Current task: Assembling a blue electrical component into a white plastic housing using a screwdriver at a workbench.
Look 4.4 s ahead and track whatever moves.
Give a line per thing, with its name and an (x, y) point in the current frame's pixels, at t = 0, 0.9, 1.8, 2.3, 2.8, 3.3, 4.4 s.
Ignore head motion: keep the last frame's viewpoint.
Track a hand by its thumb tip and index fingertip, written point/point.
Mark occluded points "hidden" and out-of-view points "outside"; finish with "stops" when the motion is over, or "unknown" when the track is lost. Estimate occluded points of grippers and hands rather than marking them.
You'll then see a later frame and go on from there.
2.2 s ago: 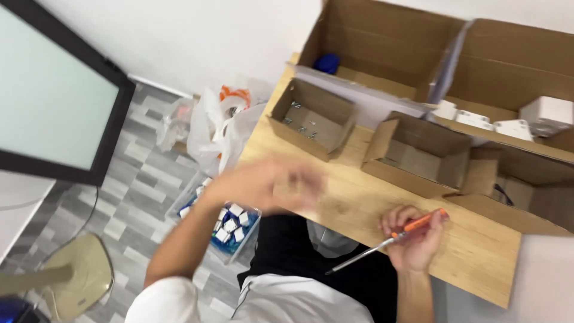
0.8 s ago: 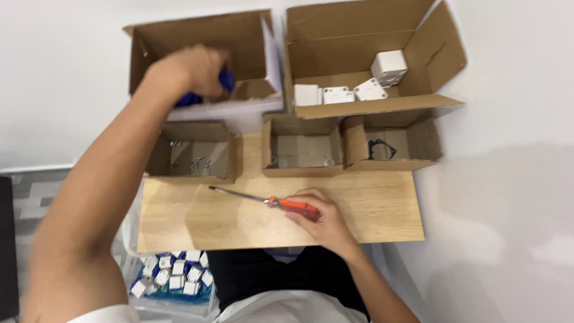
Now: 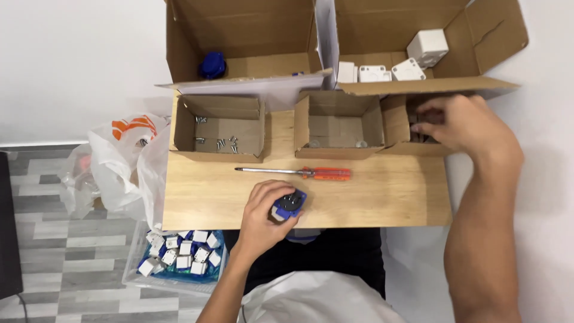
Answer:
blue and black socket component: (288, 204) (294, 196) (300, 197) (309, 198) stops
black rubber gasket: hidden hidden (435, 146) (328, 193) (305, 190) (306, 191) (310, 194)
left hand: (303, 211)/(293, 191) (308, 204)/(292, 183) (317, 212)/(300, 184) (312, 219)/(304, 181) (311, 215)/(297, 174) (310, 213)/(298, 176) (311, 215)/(302, 179)
right hand: (418, 129)/(419, 114) (427, 124)/(415, 123) (426, 139)/(426, 131) (339, 192)/(335, 189) (319, 195)/(308, 203) (313, 202)/(306, 211) (315, 211)/(313, 204)

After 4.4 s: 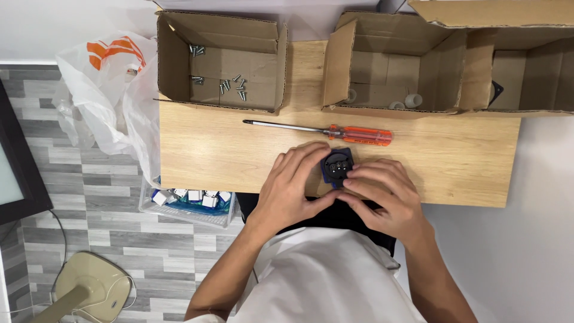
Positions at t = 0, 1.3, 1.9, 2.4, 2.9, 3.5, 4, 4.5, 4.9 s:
blue and black socket component: (337, 168) (338, 168) (339, 170) (337, 170) (339, 168) (352, 171) (359, 181) (362, 183) (324, 180)
black rubber gasket: (338, 167) (338, 169) (339, 171) (337, 171) (339, 169) (352, 173) (359, 185) (363, 186) (325, 183)
left hand: (336, 190)/(331, 148) (330, 178)/(335, 182) (333, 185)/(333, 185) (340, 191)/(336, 187) (339, 187)/(333, 186) (347, 184)/(350, 174) (351, 180)/(355, 166) (360, 183)/(361, 165) (339, 199)/(341, 158)
right hand: (342, 189)/(342, 183) (359, 175)/(351, 178) (363, 177)/(348, 180) (353, 186)/(348, 182) (355, 187)/(349, 180) (364, 165)/(362, 162) (371, 173)/(370, 170) (373, 177)/(377, 174) (352, 178)/(349, 169)

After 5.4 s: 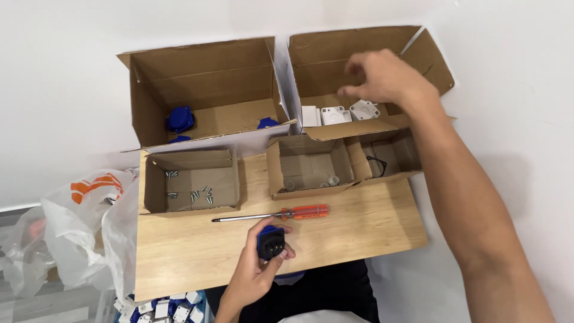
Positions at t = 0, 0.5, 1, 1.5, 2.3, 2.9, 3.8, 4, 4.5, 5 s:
blue and black socket component: (271, 242) (270, 245) (271, 251) (243, 262) (253, 250) (288, 245) (294, 237) (293, 236) (294, 240) (289, 245)
black rubber gasket: (272, 244) (271, 247) (271, 253) (244, 264) (253, 252) hidden hidden hidden hidden hidden
white plastic housing: (364, 110) (357, 110) (403, 132) (305, 242) (292, 244) (300, 244) (299, 241) (300, 242) (298, 242) (288, 248)
left hand: (283, 252)/(274, 219) (284, 254)/(273, 221) (283, 265)/(274, 229) (243, 286)/(233, 235) (245, 272)/(244, 218) (306, 260)/(295, 230) (307, 249)/(302, 229) (309, 249)/(303, 234) (299, 247)/(300, 241) (299, 259)/(296, 244)
right hand: (341, 95)/(348, 72) (359, 119)/(352, 103) (388, 157)/(412, 92) (305, 262)/(305, 224) (293, 264)/(295, 226) (298, 265)/(294, 226) (297, 265)/(295, 225) (297, 265)/(295, 226) (294, 258)/(292, 223) (298, 180)/(295, 165)

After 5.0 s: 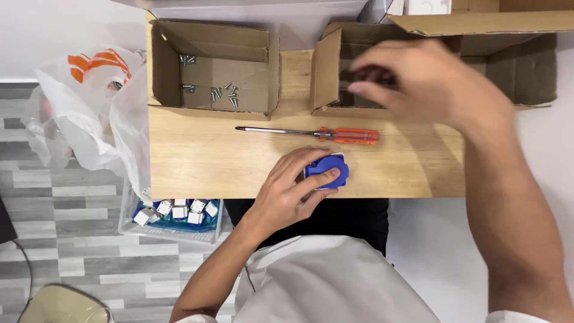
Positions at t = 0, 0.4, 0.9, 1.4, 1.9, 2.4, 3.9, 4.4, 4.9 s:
blue and black socket component: (327, 171) (326, 173) (317, 174) (317, 171) (311, 174) (312, 176) (304, 180) (305, 181) (318, 198)
white plastic housing: (326, 175) (324, 175) (315, 177) (312, 173) (310, 174) (312, 177) (309, 181) (309, 182) (323, 182)
small white threaded cap: hidden hidden hidden hidden (395, 136) (363, 170) (342, 183) stops
left hand: (336, 188)/(337, 172) (334, 192)/(335, 177) (313, 203)/(332, 191) (342, 204)/(330, 172) (341, 192)/(327, 161) (337, 190)/(335, 159) (323, 203)/(319, 158) (325, 205)/(322, 162) (336, 201)/(338, 191)
right hand: (356, 92)/(354, 69) (343, 93)/(348, 86) (343, 96)/(348, 91) (331, 102)/(340, 96) (392, 150)/(393, 135) (359, 180)/(361, 160) (345, 187)/(336, 188) (348, 189)/(337, 188) (343, 189)/(343, 184)

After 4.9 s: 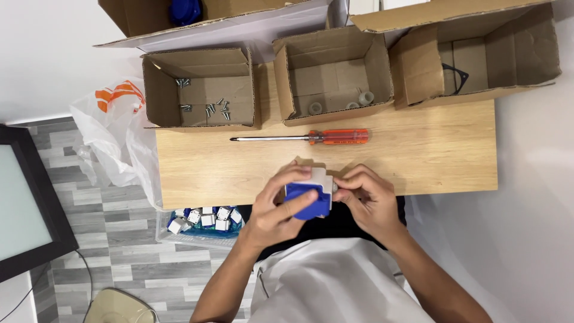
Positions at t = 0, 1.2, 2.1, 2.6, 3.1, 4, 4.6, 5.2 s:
orange-handled screwdriver: (305, 137) (305, 137) (305, 137) (303, 143) (306, 145) (330, 148) (364, 237) (348, 247)
blue and black socket component: (307, 201) (301, 211) (274, 180) stops
white plastic housing: (314, 185) (307, 204) (278, 182) stops
small white threaded cap: (335, 187) (330, 205) hidden hidden hidden hidden hidden hidden
small metal screw: hidden hidden hidden hidden hidden (210, 210) (268, 243) (255, 240)
left hand: (320, 203)/(318, 193) (311, 226)/(309, 204) (284, 192)/(273, 168) (249, 168)/(243, 141) (212, 97)/(212, 84) (215, 208)/(213, 204) (271, 247)/(269, 241) (253, 243)/(253, 236)
right hand: (332, 190)/(333, 185) (325, 220)/(333, 200) (347, 152)/(356, 142) (335, 150)/(336, 140) (338, 158)/(339, 143) (362, 167)/(360, 147) (399, 264)/(400, 242) (383, 267)/(383, 249)

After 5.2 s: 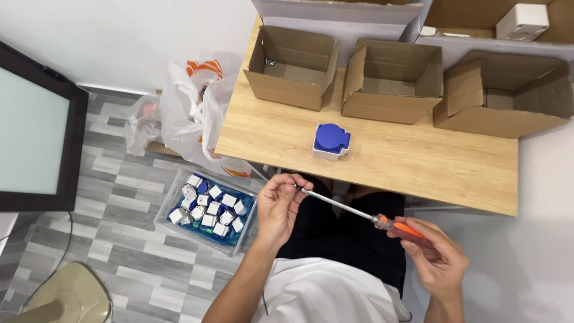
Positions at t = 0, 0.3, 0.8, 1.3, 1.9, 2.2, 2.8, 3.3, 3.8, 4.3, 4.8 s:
orange-handled screwdriver: (373, 219) (373, 212) (376, 207) (385, 207) (472, 171) (474, 149) (434, 104) (391, 93) (382, 85) (378, 90) (377, 85)
blue and black socket component: (331, 138) (331, 138) (331, 138) (331, 138) (333, 137) (338, 130) stops
small metal screw: (294, 186) (289, 179) (291, 171) (300, 175) (365, 121) (355, 111) (358, 125) (350, 114) (348, 112) (349, 108) (349, 106)
left hand: (292, 185)/(293, 183) (285, 178)/(288, 176) (288, 172)/(287, 170) (300, 175)/(304, 174) (343, 155)/(335, 131) (350, 150)/(342, 129) (351, 145)/(343, 124) (351, 145)/(346, 114) stops
right hand: (405, 242)/(409, 222) (407, 234)/(409, 216) (408, 230)/(412, 210) (420, 227)/(422, 213) (538, 211)/(541, 187) (564, 183)/(553, 162) (472, 110)/(540, 45) (400, 92)/(435, 41) (387, 85)/(418, 29) (393, 93)/(391, 32) (402, 73)/(397, 23)

